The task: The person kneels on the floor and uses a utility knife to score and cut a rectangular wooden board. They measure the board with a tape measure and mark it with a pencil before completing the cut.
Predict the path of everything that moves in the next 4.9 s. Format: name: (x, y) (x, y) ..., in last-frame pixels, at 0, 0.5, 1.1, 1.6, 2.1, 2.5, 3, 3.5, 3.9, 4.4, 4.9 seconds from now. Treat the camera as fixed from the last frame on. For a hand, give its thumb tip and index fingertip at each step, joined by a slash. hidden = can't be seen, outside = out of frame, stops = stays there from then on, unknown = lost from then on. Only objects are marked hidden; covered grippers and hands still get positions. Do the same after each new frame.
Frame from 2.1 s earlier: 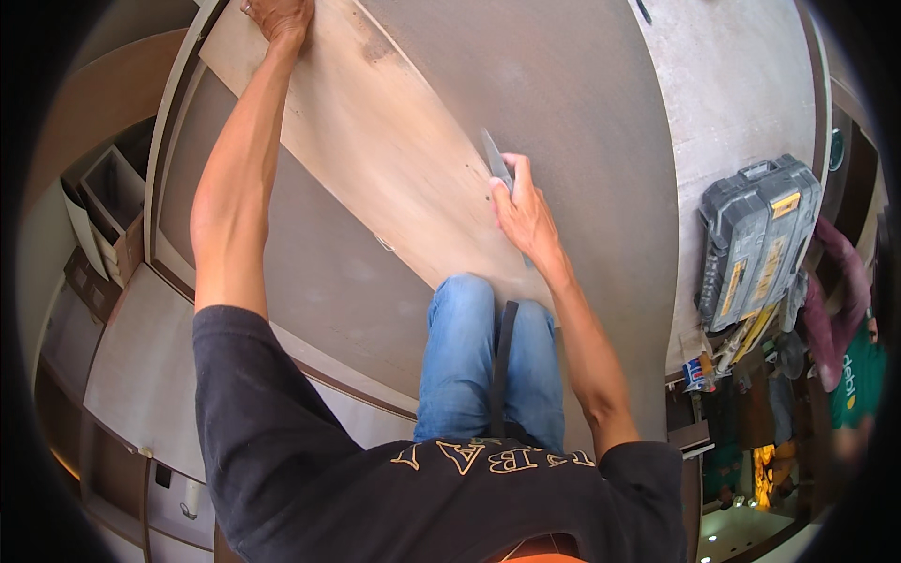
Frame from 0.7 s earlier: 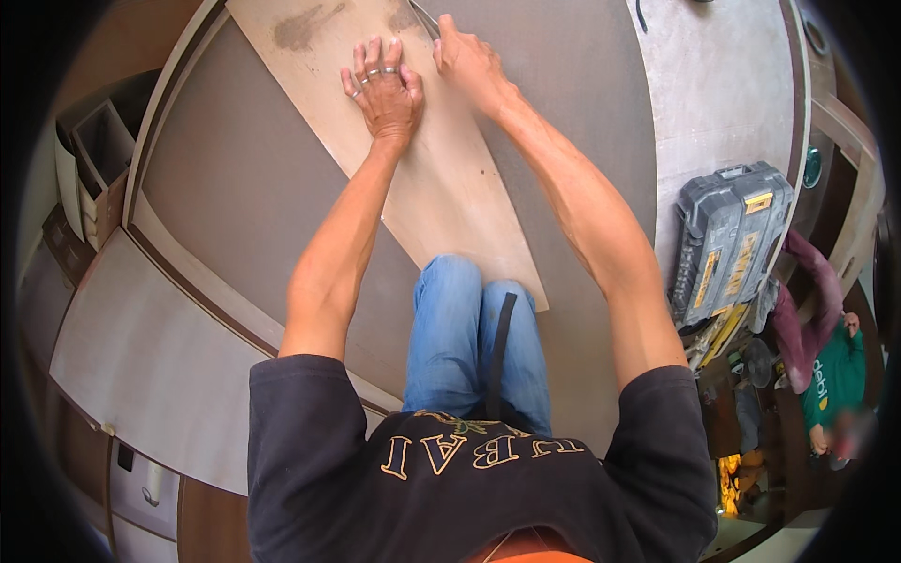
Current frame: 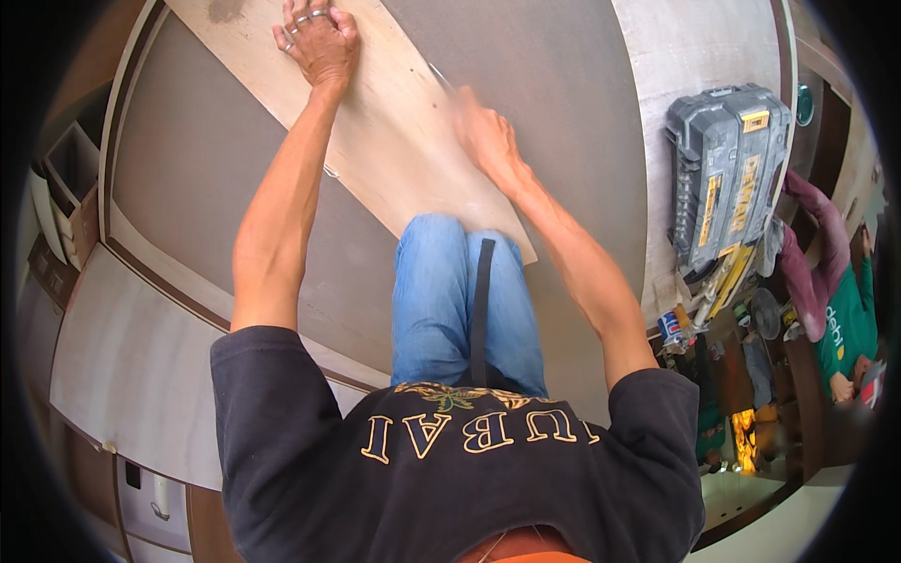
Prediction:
grey utility knife: (448, 87) (462, 92) (522, 159) (424, 39) (451, 61) (445, 84) outside (540, 133) (624, 13) outside outside
right hand: (462, 124)/(471, 120) (471, 122)/(480, 118) (515, 169)/(524, 155) (427, 60)/(438, 56) (451, 84)/(464, 80) (453, 105)/(462, 100) (391, 9)/(407, 4) (535, 129)/(543, 123) (621, 28)/(623, 10) outside outside

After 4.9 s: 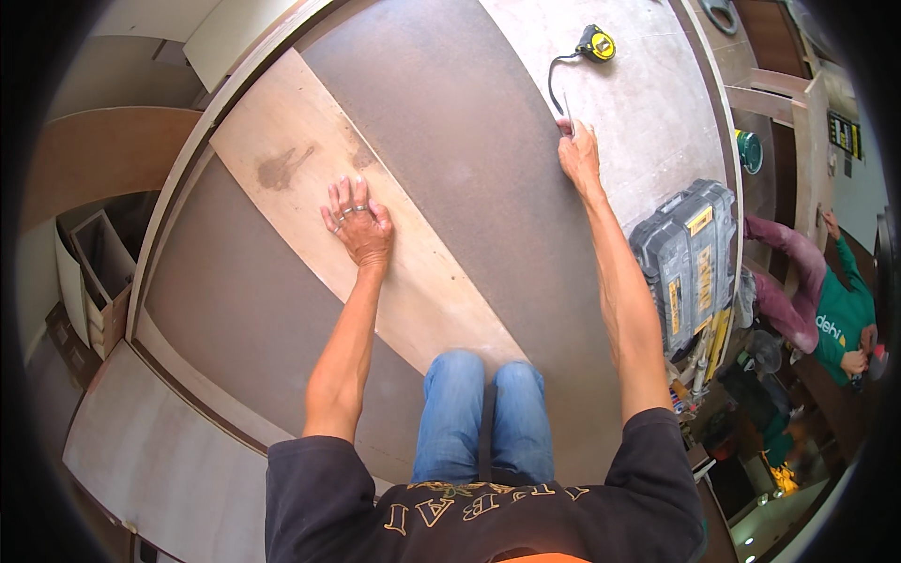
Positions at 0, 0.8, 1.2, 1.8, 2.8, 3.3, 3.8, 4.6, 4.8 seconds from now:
grey utility knife: (570, 127) (596, 141) (599, 143) (383, 139) (362, 130) (407, 192) (452, 254) (573, 150) (562, 121)
large grey-brown laminate sheet: (528, 296) (514, 288) (520, 291) (511, 290) stops
right hand: (566, 140)/(561, 123) (576, 136)/(576, 124) (580, 137)/(579, 129) (389, 155)/(396, 147) (372, 148)/(377, 139) (408, 198)/(413, 192) (455, 264)/(458, 258) (563, 141)/(556, 129) (560, 135)/(556, 117)

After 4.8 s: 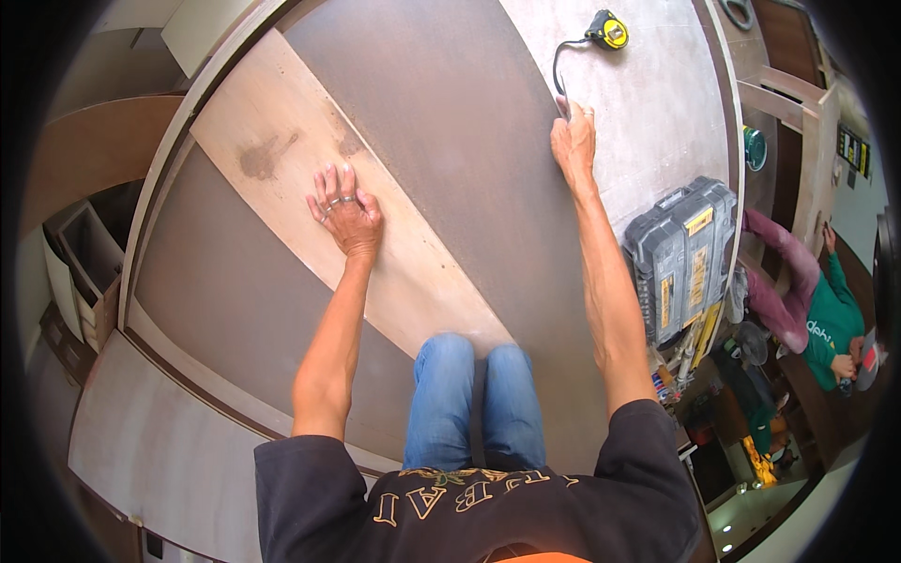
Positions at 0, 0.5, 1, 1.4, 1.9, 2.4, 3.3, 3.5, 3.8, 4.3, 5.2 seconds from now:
grey utility knife: (566, 108) (581, 116) (600, 127) (603, 127) (592, 116) (598, 117) (438, 166) (427, 188) (376, 151) (407, 172) (474, 276)
large grey-brown laminate sheet: (514, 289) (504, 283) (508, 276) (510, 276) (515, 269) (515, 266) (530, 292) stops
right hand: (563, 122)/(560, 103) (569, 101)/(565, 101) (582, 106)/(577, 104) (580, 109)/(576, 104) (564, 118)/(566, 113) (566, 127)/(570, 123) (415, 178)/(418, 172) (417, 196)/(426, 187) (380, 167)/(390, 161) (411, 192)/(419, 184) (478, 290)/(485, 283)

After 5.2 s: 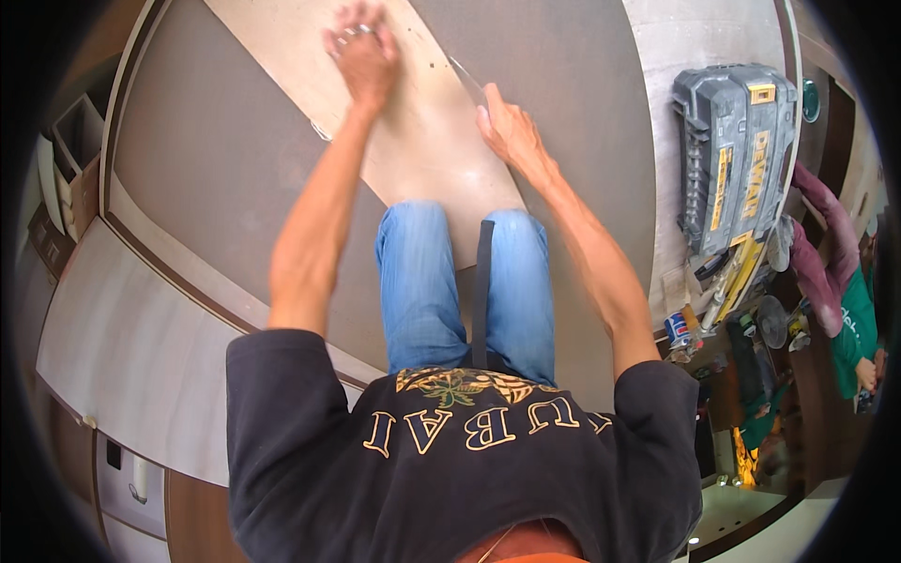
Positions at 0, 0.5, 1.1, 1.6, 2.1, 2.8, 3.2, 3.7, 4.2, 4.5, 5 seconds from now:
grey utility knife: (477, 94) (492, 93) (510, 150) (518, 180) (458, 61) (461, 75) (482, 94) (528, 194) (437, 14) (534, 207) (432, 20)
left hand: (385, 30)/(377, 5) (425, 69)/(421, 43) (423, 66)/(416, 40) (423, 72)/(418, 47) (424, 71)/(419, 46) (419, 72)/(416, 46) (421, 74)/(416, 47) (426, 72)/(421, 46) (431, 71)/(426, 46) (424, 70)/(419, 44) (423, 74)/(417, 48)
right hand: (481, 113)/(491, 107) (489, 109)/(499, 101) (511, 154)/(518, 147) (520, 195)/(525, 185) (462, 84)/(470, 71) (471, 104)/(477, 91) (488, 104)/(497, 100) (526, 203)/(534, 190) (442, 34)/(454, 22) (534, 216)/(540, 206) (438, 42)/(446, 32)

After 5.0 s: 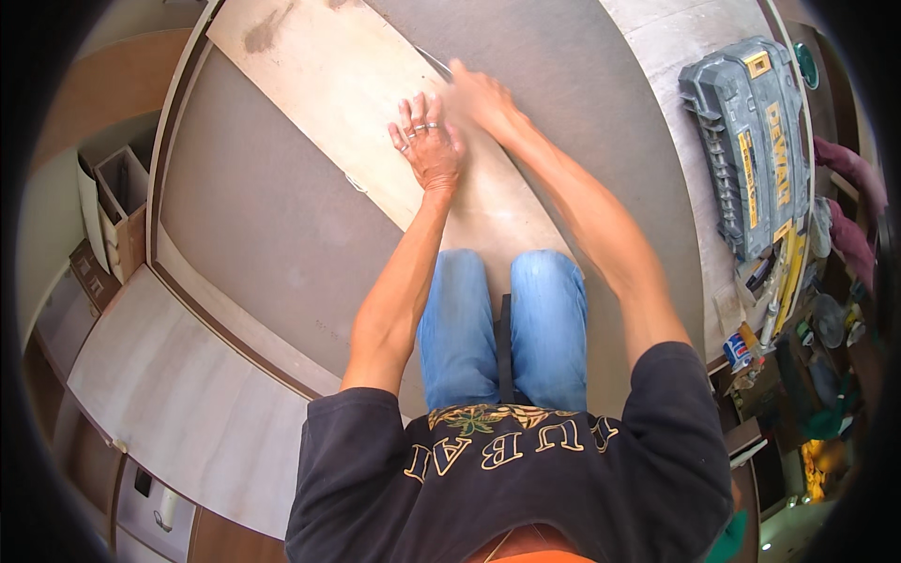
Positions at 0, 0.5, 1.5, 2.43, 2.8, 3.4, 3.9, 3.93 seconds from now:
grey utility knife: (443, 72) (427, 47) (515, 164) (590, 314) (576, 292) (590, 298) (575, 312) (585, 318)
light rectangular plywood board: (394, 129) (394, 129) (394, 129) (394, 129) (407, 128) (404, 129) (401, 183) (408, 174)
left hand: (446, 126)/(436, 101) (455, 132)/(446, 106) (354, 90)/(352, 66) (347, 74)/(344, 53) (345, 71)/(334, 50) (292, 110)/(291, 119) (281, 169)/(275, 175) (284, 160)/(279, 165)
right hand: (453, 92)/(459, 81) (441, 69)/(451, 64) (501, 162)/(507, 157) (586, 300)/(591, 298) (588, 278)/(593, 269) (586, 279)/(583, 273) (578, 300)/(591, 301) (579, 306)/(592, 306)

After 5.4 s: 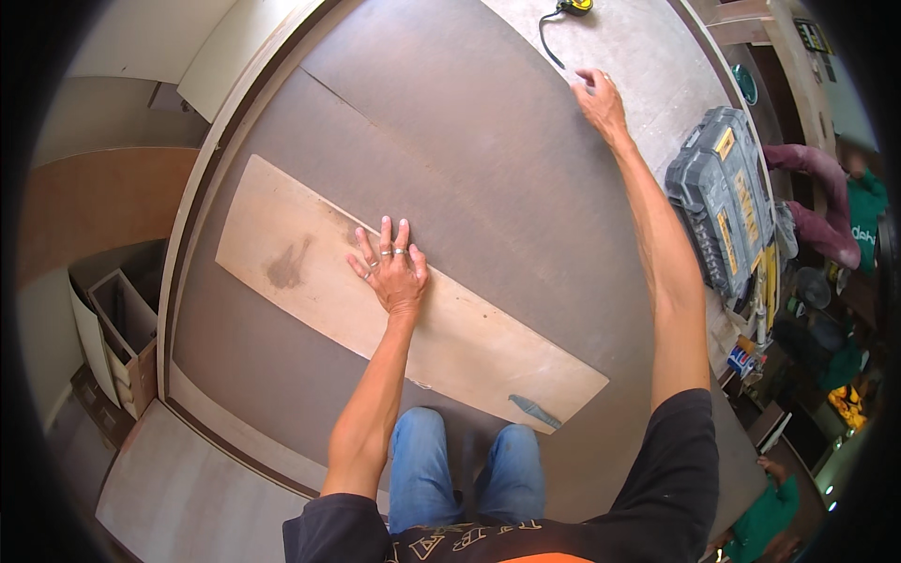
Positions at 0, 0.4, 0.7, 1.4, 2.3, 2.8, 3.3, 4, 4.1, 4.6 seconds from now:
light rectangular plywood board: (404, 310) (404, 310) (404, 310) (404, 310) (404, 310) (444, 291) (419, 340) (401, 362) stops
large grey-brown laminate sheet: (549, 281) (546, 293) (538, 287) (542, 290) (573, 326) (573, 326) (573, 326) (573, 326) (573, 326) (545, 295)
left hand: (410, 250)/(405, 223) (406, 256)/(401, 228) (407, 255)/(403, 228) (407, 251)/(403, 224) (413, 240)/(411, 215) (424, 236)/(408, 215) (349, 279)/(334, 260) (445, 238)/(435, 218) (442, 241)/(433, 220) (434, 257)/(424, 233)
right hand: (574, 84)/(580, 71) (531, 27)/(528, 34) (533, 42)/(543, 24) (534, 36)/(537, 35) (612, 290)/(624, 274) (585, 381)/(586, 375) (558, 368)/(566, 361) (612, 236)/(619, 221) (598, 156)/(607, 137) (525, 12)/(537, 6)

